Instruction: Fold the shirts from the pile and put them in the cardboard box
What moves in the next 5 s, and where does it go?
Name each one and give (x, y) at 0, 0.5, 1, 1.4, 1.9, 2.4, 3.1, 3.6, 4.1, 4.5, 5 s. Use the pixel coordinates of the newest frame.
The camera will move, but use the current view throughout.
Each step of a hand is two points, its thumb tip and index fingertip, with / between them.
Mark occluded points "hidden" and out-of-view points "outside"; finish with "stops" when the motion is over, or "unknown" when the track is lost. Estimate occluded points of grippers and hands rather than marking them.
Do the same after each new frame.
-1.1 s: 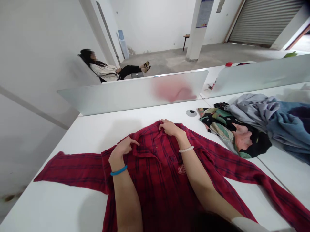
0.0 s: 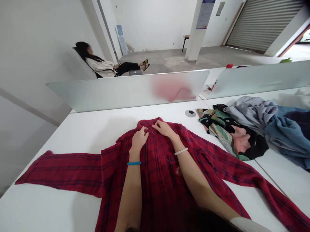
red plaid shirt: (157, 180) (158, 181) (158, 175) (157, 168) (160, 170) (157, 167) (160, 173) (155, 169) (158, 170) (171, 211) (158, 191)
left hand: (147, 133)/(148, 130) (144, 128)/(146, 125) (150, 126)/(146, 120) (148, 119)/(145, 114) (141, 151)/(137, 140) (106, 210)/(96, 192) (105, 208)/(96, 191) (98, 207)/(95, 192) (184, 231)/(175, 203) (182, 231)/(174, 203) outside/(173, 203)
right hand: (153, 126)/(155, 127) (153, 130)/(154, 130) (153, 125)/(153, 125) (150, 118)/(151, 117) (151, 115)/(151, 114) (151, 113)/(152, 112) (167, 141)/(163, 136) (308, 215)/(306, 206) (298, 207)/outside outside (176, 179)/(170, 169)

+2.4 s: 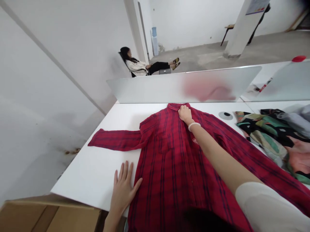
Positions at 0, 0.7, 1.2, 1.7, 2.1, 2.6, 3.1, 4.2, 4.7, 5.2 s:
red plaid shirt: (180, 161) (184, 166) (178, 162) (182, 163) (199, 192) (185, 176) (186, 170) (182, 164) (188, 173) (185, 168)
left hand: (138, 179)/(132, 163) (138, 177)/(132, 163) (134, 174)/(131, 164) (206, 222)/(199, 195) (203, 220)/(198, 194) (204, 222)/(197, 194) (146, 178)/(149, 173) (110, 136)/(113, 137) (155, 154)/(158, 149) (151, 156)/(153, 151)
right hand: (180, 110)/(181, 109) (195, 138)/(191, 132) outside outside unknown

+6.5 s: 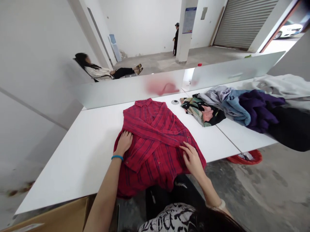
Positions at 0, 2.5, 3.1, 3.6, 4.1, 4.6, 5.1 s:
red plaid shirt: (154, 142) (157, 154) (160, 165) (150, 128) (151, 129) (153, 136) (159, 144)
left hand: (131, 136)/(133, 134) (129, 203)/(129, 197) (115, 226)/(116, 215) (115, 120)/(118, 117) (135, 135)/(132, 132) (134, 147)/(128, 141) (144, 154)/(139, 148)
right hand: (184, 152)/(179, 147) (207, 181)/(203, 178) unknown

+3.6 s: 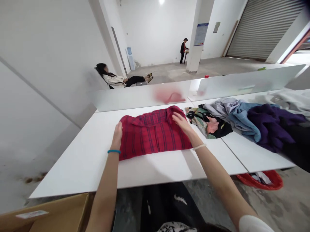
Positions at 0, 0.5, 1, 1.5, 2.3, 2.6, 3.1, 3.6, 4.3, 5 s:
red plaid shirt: (153, 134) (154, 135) (155, 143) (160, 151) (167, 160) (169, 161) (152, 153) (146, 160) (148, 173) outside
left hand: (121, 124)/(124, 121) (138, 140)/(135, 136) (135, 152)/(131, 145) (144, 159)/(140, 153) (177, 165)/(173, 153) (173, 157)/(171, 147) (126, 174)/(133, 168) (119, 189)/(122, 184) unknown
right hand: (172, 116)/(170, 114) (176, 135)/(177, 128) (182, 143)/(183, 135) (204, 159)/(200, 154) (202, 185)/(201, 178) (205, 180)/(212, 175) (141, 175)/(141, 158) (128, 204)/(126, 179) (153, 148)/(158, 136) (46, 195)/(34, 191)

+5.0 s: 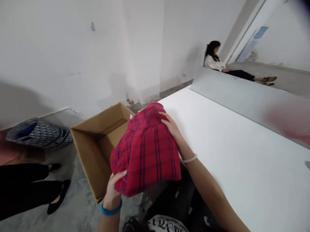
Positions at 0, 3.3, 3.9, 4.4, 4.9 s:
red plaid shirt: (146, 150) hidden hidden (163, 144) (163, 144)
black floral shirt: hidden (239, 169) (235, 166) (223, 167) (238, 177)
left hand: (125, 168)/(126, 164) (219, 182)/(221, 181) (235, 158)/(229, 145) (195, 143)/(192, 141) (174, 153)/(169, 145)
right hand: (162, 120)/(158, 112) (267, 213)/(267, 202) (283, 207)/(281, 192) (283, 224)/(285, 210) unknown

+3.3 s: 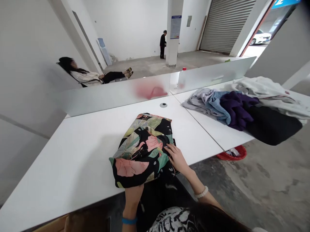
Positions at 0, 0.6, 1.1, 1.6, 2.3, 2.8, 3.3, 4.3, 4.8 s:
black floral shirt: (144, 148) (145, 146) (136, 161) (142, 160) (148, 155) (155, 148) (154, 148) (143, 150) (145, 149)
left hand: (141, 176)/(143, 172) (135, 147)/(128, 141) (100, 178)/(100, 176) (88, 219)/(78, 218) (144, 171)/(142, 162) (147, 195)/(151, 189) (155, 167)/(157, 157) (138, 180)/(140, 171) (103, 194)/(103, 184)
right hand: (167, 155)/(163, 148) (168, 142)/(163, 136) (173, 150)/(169, 142) unknown

